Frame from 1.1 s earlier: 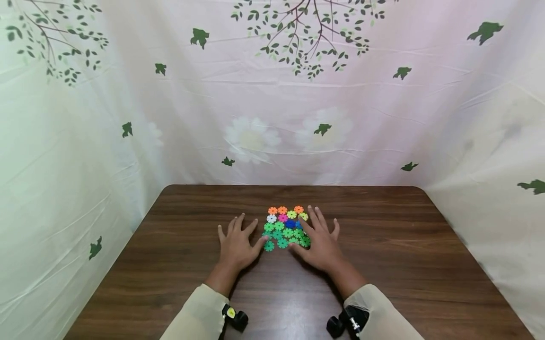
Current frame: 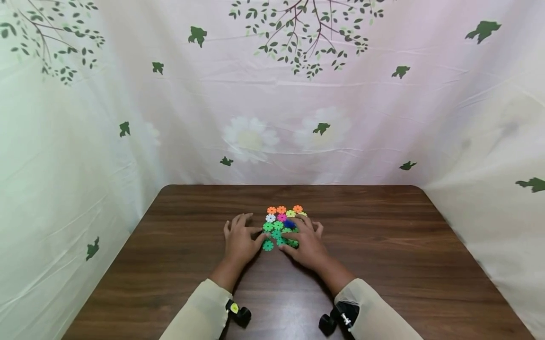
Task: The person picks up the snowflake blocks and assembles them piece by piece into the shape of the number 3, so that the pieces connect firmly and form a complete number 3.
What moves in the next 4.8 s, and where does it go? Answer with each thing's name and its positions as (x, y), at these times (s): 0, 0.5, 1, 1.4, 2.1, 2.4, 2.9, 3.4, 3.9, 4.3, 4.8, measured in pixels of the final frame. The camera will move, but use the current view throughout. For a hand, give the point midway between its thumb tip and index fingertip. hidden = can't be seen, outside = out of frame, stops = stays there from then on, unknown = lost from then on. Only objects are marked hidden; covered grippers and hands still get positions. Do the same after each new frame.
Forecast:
left hand: (269, 234) (270, 237) (268, 237) (267, 237) (269, 237) (272, 237) (273, 239) (275, 240) stops

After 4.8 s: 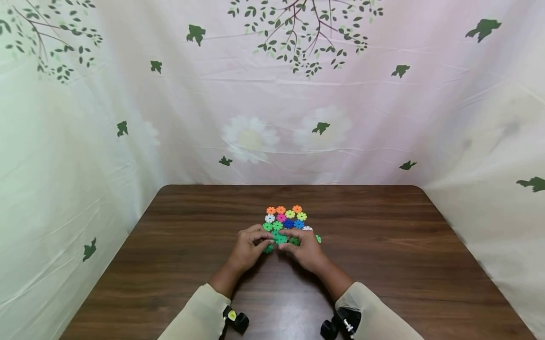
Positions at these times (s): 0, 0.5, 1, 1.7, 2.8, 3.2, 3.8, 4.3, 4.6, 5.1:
teal green snowflake block: (272, 239) (271, 235) (266, 229) stops
teal green snowflake block: (277, 236) (276, 234) (271, 229) (266, 227) (266, 228) (266, 227) (267, 228) stops
teal green snowflake block: (268, 248) (268, 248) (268, 248) (268, 248) (269, 250) (269, 251) (275, 234) stops
left hand: (278, 242) (276, 237) (269, 230) (263, 227) (262, 227) (264, 227) (266, 229) stops
right hand: (282, 242) (282, 239) (283, 238) (270, 248) (272, 253) (272, 255) (278, 241) (283, 235) stops

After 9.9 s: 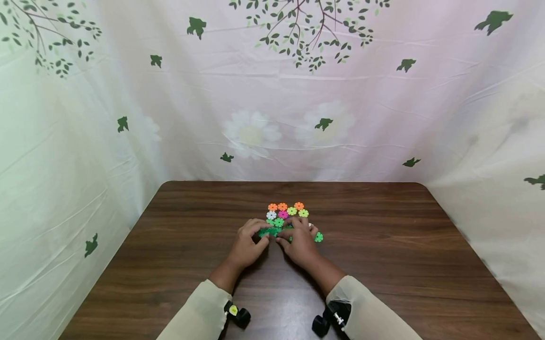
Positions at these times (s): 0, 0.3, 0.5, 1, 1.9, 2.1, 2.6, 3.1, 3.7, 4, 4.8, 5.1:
light green snowflake block: (286, 229) (283, 235) (282, 235) stops

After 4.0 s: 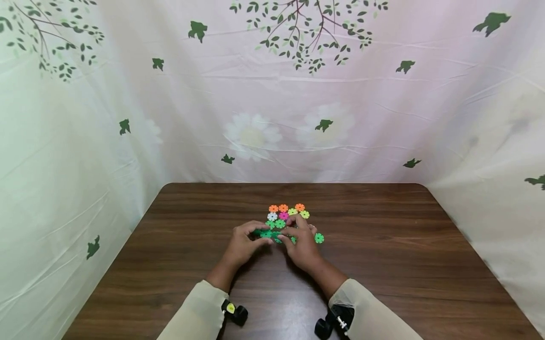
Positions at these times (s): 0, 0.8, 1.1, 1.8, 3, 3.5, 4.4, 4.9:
right hand: (280, 239) (281, 238) (282, 237) (280, 238) (283, 238) (285, 230) stops

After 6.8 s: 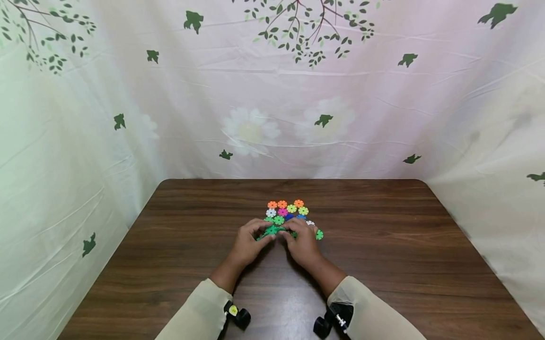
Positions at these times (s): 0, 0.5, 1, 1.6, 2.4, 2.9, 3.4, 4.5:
right hand: (281, 233) (282, 236) (283, 232) (281, 232) (289, 231) (291, 230) (293, 230) (288, 227)

